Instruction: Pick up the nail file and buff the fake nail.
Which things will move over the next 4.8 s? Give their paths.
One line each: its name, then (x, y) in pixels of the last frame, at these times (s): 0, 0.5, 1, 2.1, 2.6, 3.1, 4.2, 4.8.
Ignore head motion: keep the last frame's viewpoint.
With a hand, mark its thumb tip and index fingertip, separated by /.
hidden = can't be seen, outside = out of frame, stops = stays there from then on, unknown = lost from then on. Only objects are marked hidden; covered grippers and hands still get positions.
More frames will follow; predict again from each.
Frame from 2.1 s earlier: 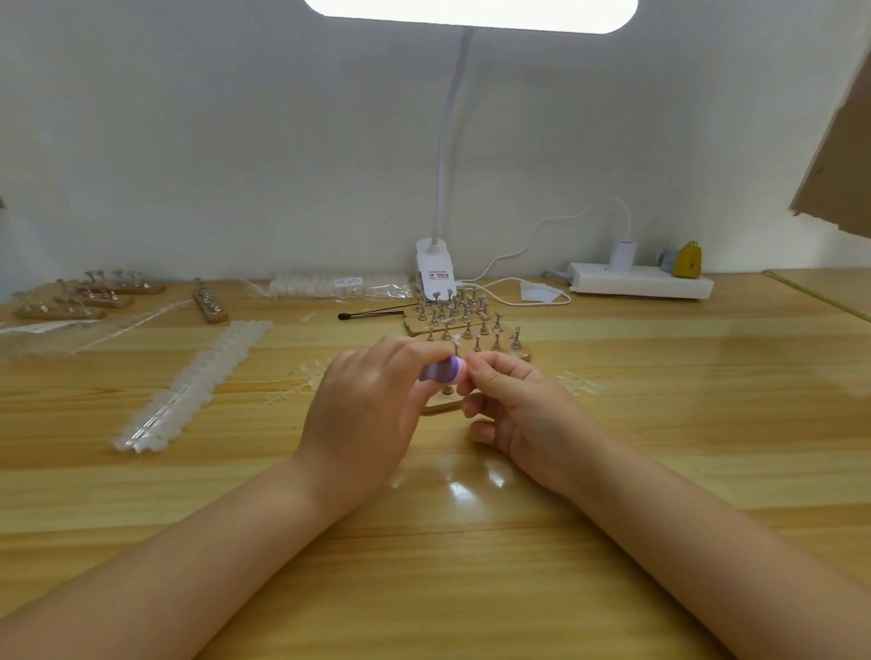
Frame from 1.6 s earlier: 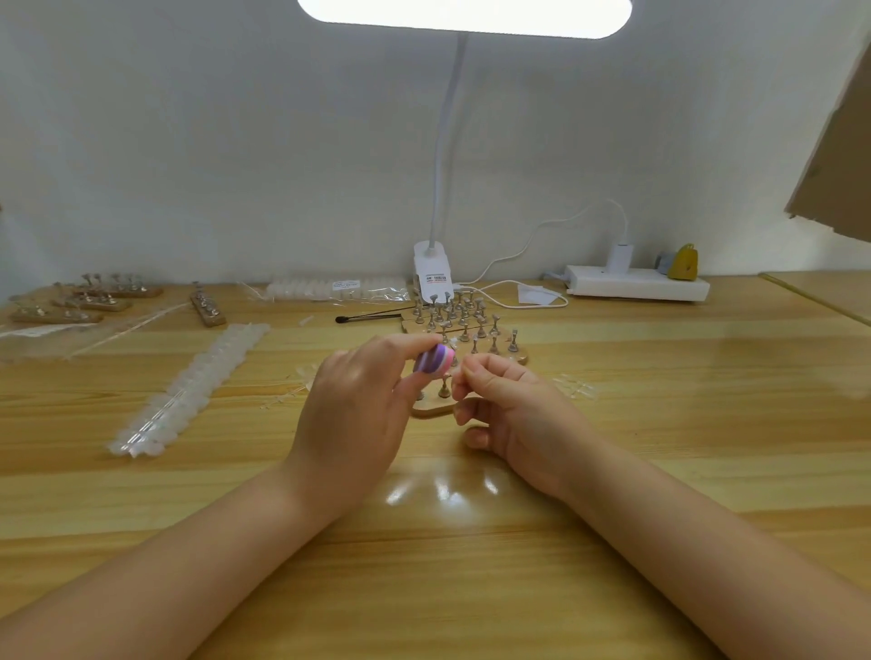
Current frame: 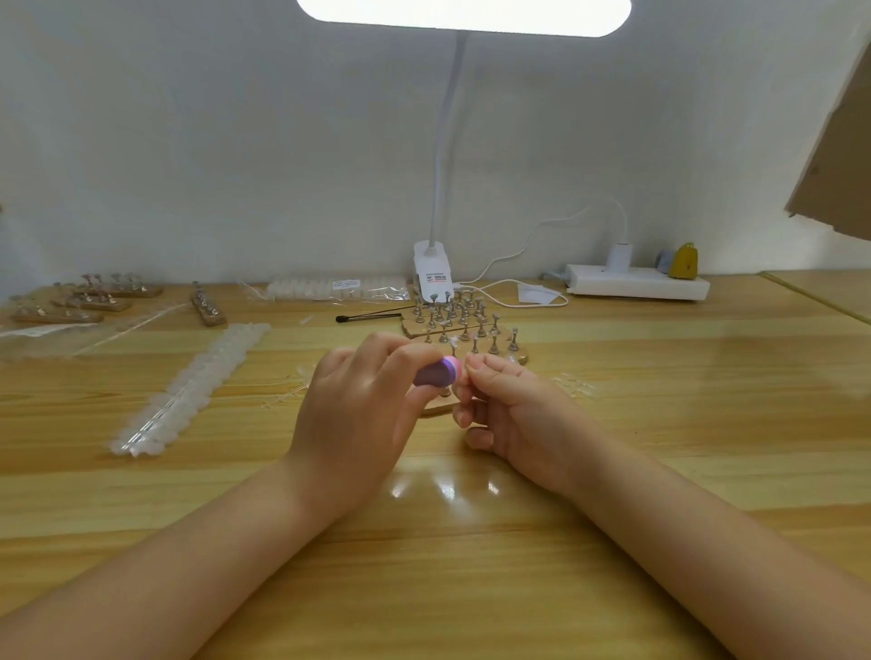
purple and pink nail buffer: (438, 373) (451, 372) (435, 357) (464, 385) (442, 376) (462, 391) (431, 368) (434, 365)
left hand: (439, 380)/(440, 347) (443, 376)/(458, 344) (428, 366)/(439, 336) (457, 382)/(460, 350) (446, 374)/(443, 350) (449, 387)/(462, 356) (433, 378)/(435, 344) (430, 374)/(436, 344)

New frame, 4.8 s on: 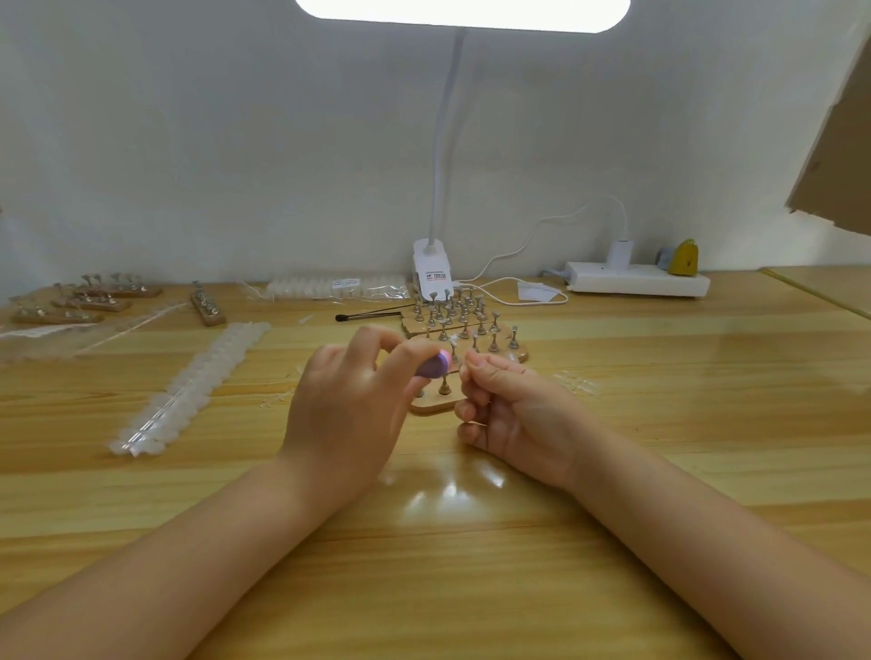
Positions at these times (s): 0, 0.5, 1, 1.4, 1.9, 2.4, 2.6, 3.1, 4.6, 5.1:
purple and pink nail buffer: (434, 363) (450, 376) (422, 356) (420, 358) (429, 364) (440, 370) (433, 363) (432, 363) (434, 364) (452, 384)
clear fake nail: (459, 363) (462, 362) (464, 361) (445, 385) (442, 372) (446, 373) (448, 373) (448, 374) (455, 375) (457, 374)
left hand: (430, 372)/(435, 342) (453, 378)/(451, 347) (415, 370)/(417, 343) (417, 370)/(418, 341) (428, 372)/(434, 349) (438, 375)/(440, 352) (431, 369)/(439, 341) (418, 373)/(434, 351) (432, 374)/(431, 342) (444, 391)/(460, 362)
right hand: (461, 359)/(459, 377) (458, 360)/(456, 375) (464, 348)/(461, 377) (442, 386)/(456, 381) (442, 383)/(443, 392) (450, 381)/(440, 386) (450, 377)/(444, 382) (455, 377)/(447, 381) (456, 378)/(449, 384) (450, 382)/(438, 388)

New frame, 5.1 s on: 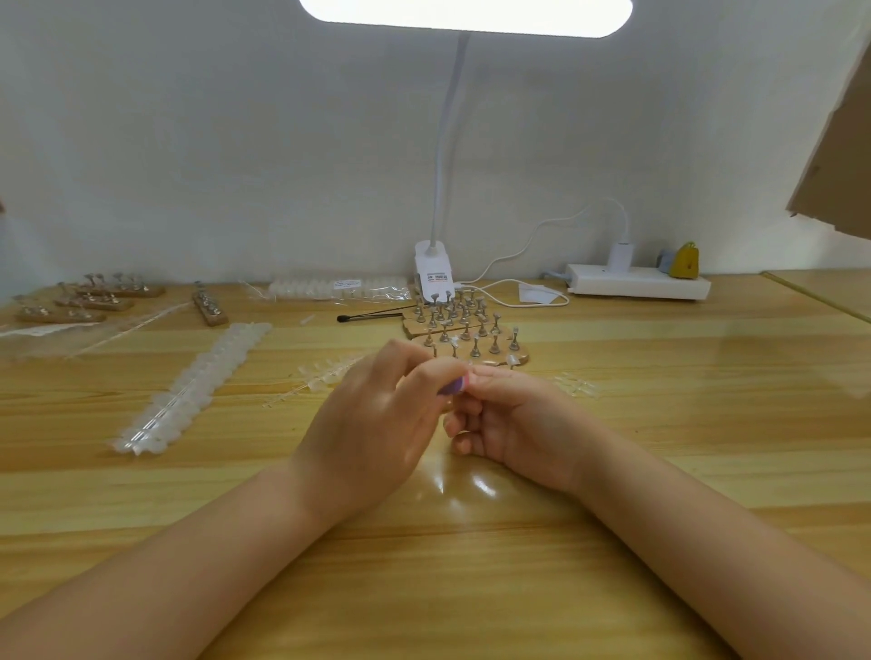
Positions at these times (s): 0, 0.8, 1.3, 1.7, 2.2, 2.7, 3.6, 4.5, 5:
purple and pink nail buffer: (453, 385) (416, 361) (418, 361) (421, 365) (438, 375) (436, 373) (438, 373) (400, 354) (394, 373)
left hand: (445, 392)/(461, 363) (425, 386)/(457, 358) (404, 372)/(446, 350) (411, 380)/(450, 355) (425, 385)/(471, 366) (425, 385)/(466, 372) (431, 381)/(455, 349) (388, 369)/(398, 347) (456, 395)/(455, 376)
right hand: (451, 383)/(439, 389) (450, 387)/(452, 395) (449, 388)/(450, 395) (458, 385)/(457, 395) (453, 391)/(437, 393) (453, 388)/(440, 394) (455, 375)/(451, 382) (452, 379)/(450, 390) (445, 375)/(423, 392)

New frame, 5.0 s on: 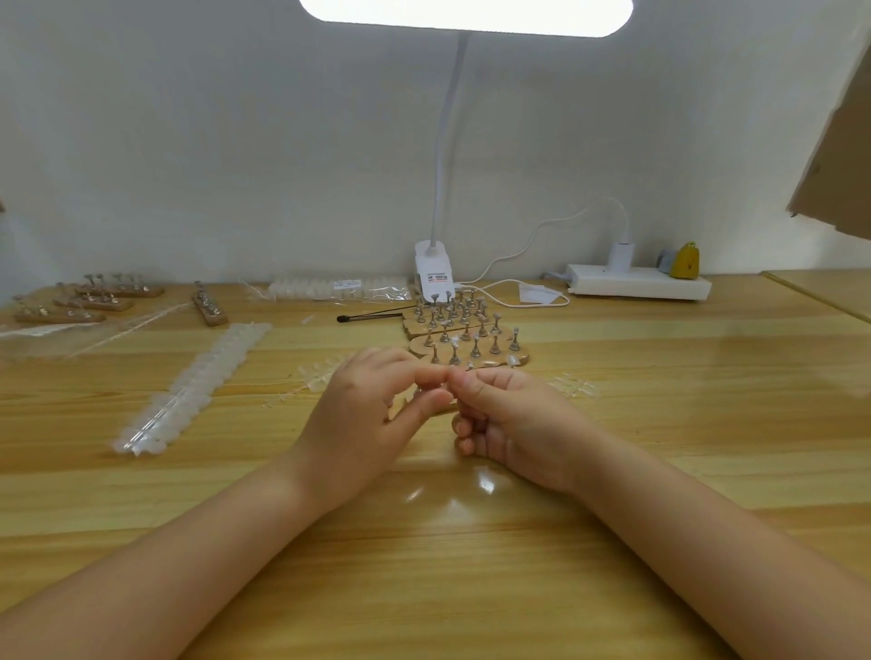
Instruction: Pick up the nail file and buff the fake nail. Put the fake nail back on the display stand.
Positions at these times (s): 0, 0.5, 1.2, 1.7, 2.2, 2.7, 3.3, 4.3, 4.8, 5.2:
purple and pink nail buffer: (392, 373) (384, 394) stops
clear fake nail: (446, 377) (419, 377) (413, 376) (415, 375) (426, 378) (438, 381) (438, 383) (439, 382) (444, 383) hidden
metal peg with nail tip: hidden (468, 379) (473, 378) (477, 380) (485, 381) (449, 381) (445, 385) (446, 384) (449, 386) hidden
left hand: (456, 395)/(456, 377) (432, 380)/(416, 369) (416, 375)/(404, 369) (419, 375)/(408, 367) (417, 379)/(405, 366) (445, 386)/(433, 374) (445, 392)/(437, 374) (450, 385)/(441, 371) (452, 392)/(448, 371) (444, 382)/(439, 384)
right hand: (445, 376)/(424, 393) (461, 357)/(469, 377) (474, 379)/(468, 369) (468, 370)/(470, 370) (482, 381)/(480, 386) (452, 394)/(444, 384) (453, 399)/(433, 389) (449, 397)/(434, 393) (457, 395)/(442, 398) (454, 387)/(444, 378)

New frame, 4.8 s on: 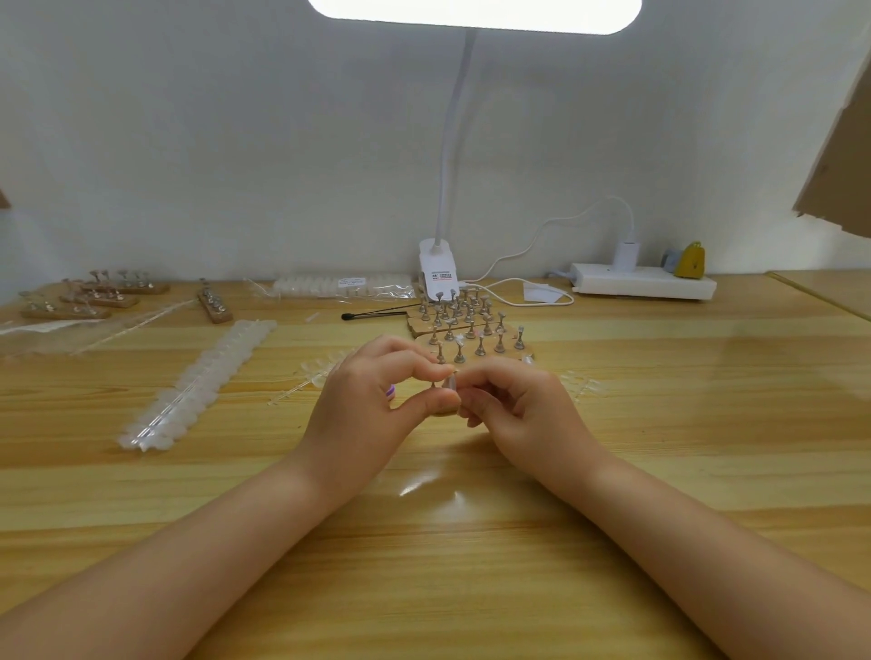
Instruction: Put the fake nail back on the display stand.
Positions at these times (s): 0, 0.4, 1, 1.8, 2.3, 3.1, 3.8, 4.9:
metal peg with nail tip: (455, 384) hidden hidden (478, 365) (483, 377) (490, 375) stops
wooden nail display stand: (448, 411) (448, 411) (448, 411) (448, 411) (448, 411) (448, 411) (475, 395) (487, 392)
left hand: (459, 390)/(455, 369) (450, 380)/(445, 382) (450, 393)/(447, 391) (418, 382)/(432, 376) (416, 382)/(429, 380) (426, 390)/(441, 381) (441, 406)/(457, 390) (436, 404)/(455, 391)
right hand: (463, 393)/(448, 396) (460, 385)/(450, 376) (471, 393)/(460, 389) (476, 373)/(472, 375) (482, 373)/(479, 377) (510, 362)/(514, 392) (485, 372)/(544, 349) (540, 400)/(563, 362)

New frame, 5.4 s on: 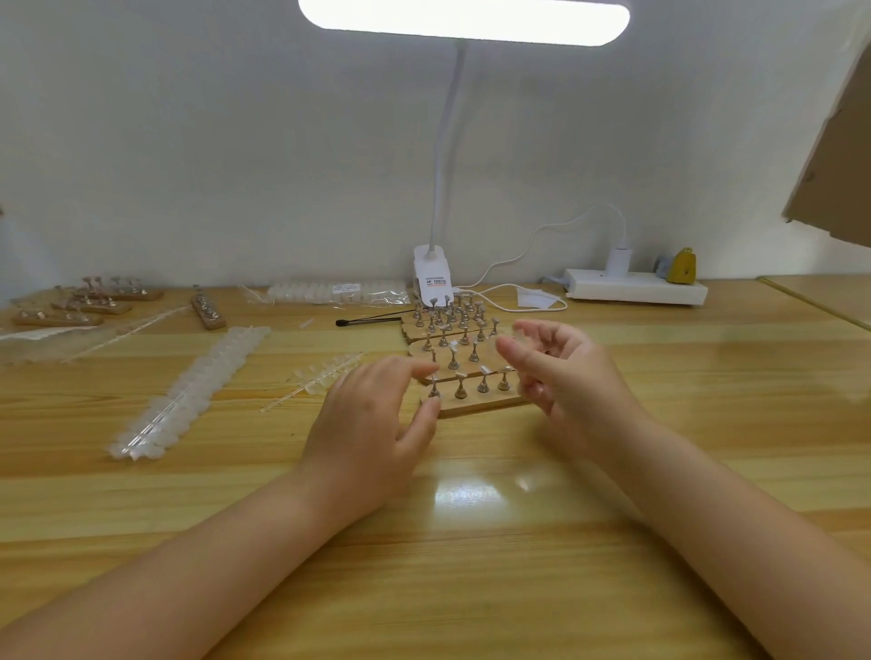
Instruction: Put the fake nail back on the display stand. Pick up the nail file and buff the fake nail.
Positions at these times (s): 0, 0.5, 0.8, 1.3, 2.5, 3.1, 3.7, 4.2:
clear fake nail: hidden hidden hidden hidden (435, 403) (429, 396) (450, 371) (454, 376)
clear plastic nail tip strip: (520, 347) (455, 396) (456, 402) hidden hidden hidden hidden hidden
left hand: (437, 398)/(439, 367) (461, 422)/(447, 395) (469, 433)/(448, 400) (441, 393)/(437, 400) (448, 406)/(435, 399) (444, 401)/(426, 375) (421, 385)/(401, 364) (440, 388)/(438, 360)
right hand: (496, 347)/(507, 330) (450, 378)/(436, 377) (447, 380)/(430, 385) (442, 380)/(425, 392) (590, 367)/(602, 368) (423, 386)/(420, 414) (447, 369)/(454, 392) (455, 372)/(447, 385)

